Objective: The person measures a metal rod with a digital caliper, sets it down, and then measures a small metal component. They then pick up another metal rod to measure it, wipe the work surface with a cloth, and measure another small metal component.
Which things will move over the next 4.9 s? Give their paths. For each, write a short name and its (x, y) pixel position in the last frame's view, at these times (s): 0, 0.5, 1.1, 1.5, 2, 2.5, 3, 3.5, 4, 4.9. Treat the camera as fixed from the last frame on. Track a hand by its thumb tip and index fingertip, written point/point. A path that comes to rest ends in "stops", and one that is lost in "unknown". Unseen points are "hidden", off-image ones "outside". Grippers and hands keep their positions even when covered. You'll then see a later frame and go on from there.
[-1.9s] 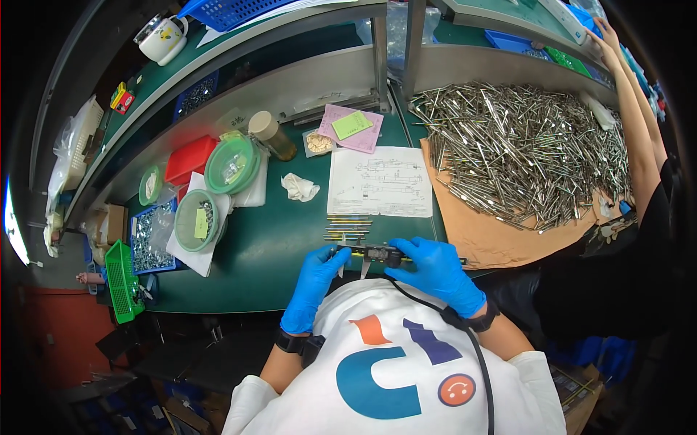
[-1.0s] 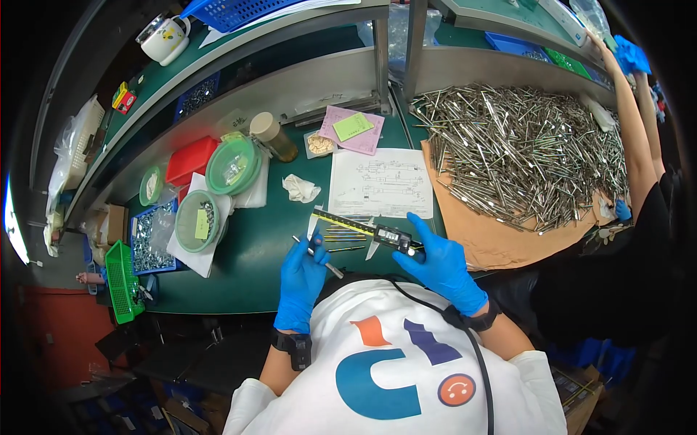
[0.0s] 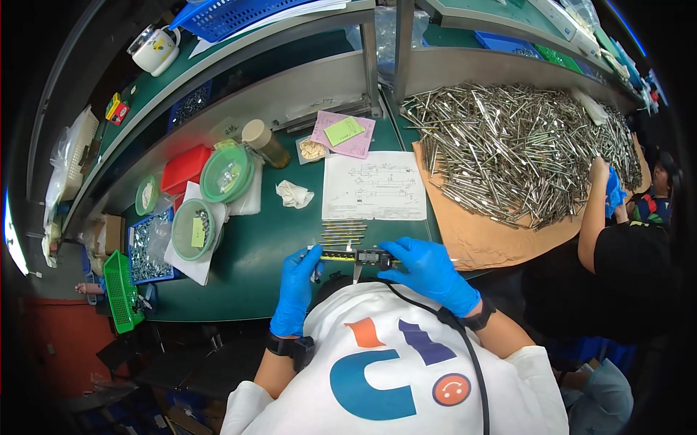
digital caliper: (372, 258) (376, 256) (388, 237) (390, 243) (383, 246) (382, 248) (382, 247) (385, 244) stops
metal rod: (315, 268) (294, 268) (313, 253) (333, 251) (326, 249) (330, 251) (333, 251) (332, 249) (330, 250) hidden
left hand: (314, 246)/(320, 258) (289, 244)/(296, 255) (294, 237)/(305, 221) (309, 237)/(319, 218) (301, 237)/(313, 219) (308, 235)/(318, 221) (313, 235)/(321, 223) (310, 233)/(322, 217) (306, 234)/(320, 217) unknown
right hand: (384, 273)/(386, 245) (389, 271)/(391, 244) (396, 256)/(405, 219) (396, 259)/(404, 218) (395, 266)/(399, 234) (394, 265)/(399, 238) (393, 265)/(398, 236) (394, 263)/(401, 234) (393, 263)/(403, 232) (393, 260)/(406, 238)

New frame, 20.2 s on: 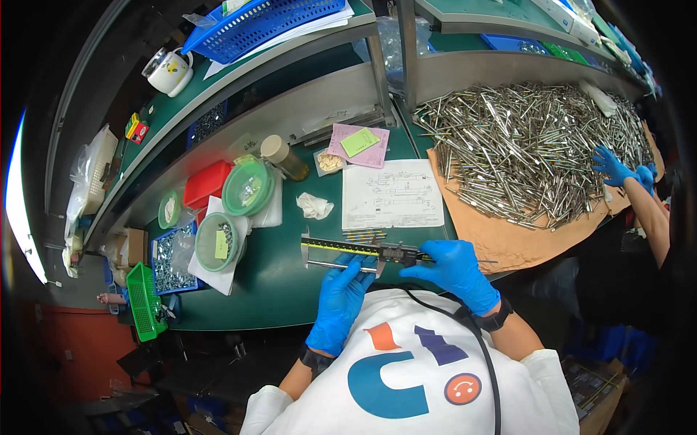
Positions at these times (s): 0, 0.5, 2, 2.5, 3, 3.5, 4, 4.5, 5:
digital caliper: (394, 253) (395, 253) (407, 248) (399, 247) (406, 236) (413, 233) (439, 229) (465, 237) (459, 234)
metal rod: (341, 266) (342, 266) (299, 264) (303, 261) (294, 258) (300, 251) (314, 249) (317, 215) (321, 217)
left hand: (354, 263)/(355, 247) (355, 262)/(357, 246) (310, 246)/(326, 249) (318, 242)/(335, 247) (317, 235)/(332, 239) (314, 229)/(331, 230) (324, 238)/(327, 229) (325, 224)/(323, 218) (343, 258)/(335, 266)
right hand: (405, 272)/(430, 259) (406, 273)/(427, 255) (418, 264)/(424, 240) (410, 267)/(413, 237) (414, 252)/(417, 225) (422, 249)/(426, 223) (443, 247)/(453, 222) (467, 253)/(477, 229) (462, 250)/(469, 226)

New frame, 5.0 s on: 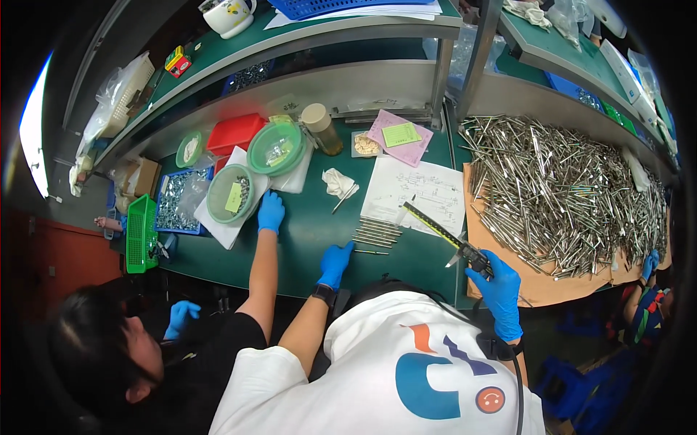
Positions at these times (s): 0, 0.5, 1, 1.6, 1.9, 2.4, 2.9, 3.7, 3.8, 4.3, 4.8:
digital caliper: (473, 257) (479, 251) (475, 254) (438, 250) (441, 241) (433, 253) stops
metal rod: (370, 252) (361, 264) (366, 243) (409, 245) (402, 245) (414, 264) (417, 274) (412, 269) (412, 269) (412, 267) (416, 264)
left hand: (351, 243)/(341, 249) (350, 249)/(347, 256) (354, 209)/(360, 210) (399, 241)/(401, 242) (391, 240)/(398, 230) (397, 265)/(408, 258) (399, 272)/(412, 264) (401, 279)/(404, 245) (402, 280)/(404, 245) (403, 279)/(405, 250) (407, 276)/(407, 249)
right hand: (471, 273)/(484, 252) (479, 267)/(490, 247) (478, 272)/(487, 247) (446, 272)/(457, 242) (443, 266)/(462, 237) (439, 277)/(457, 252) (432, 282)/(459, 268) unknown

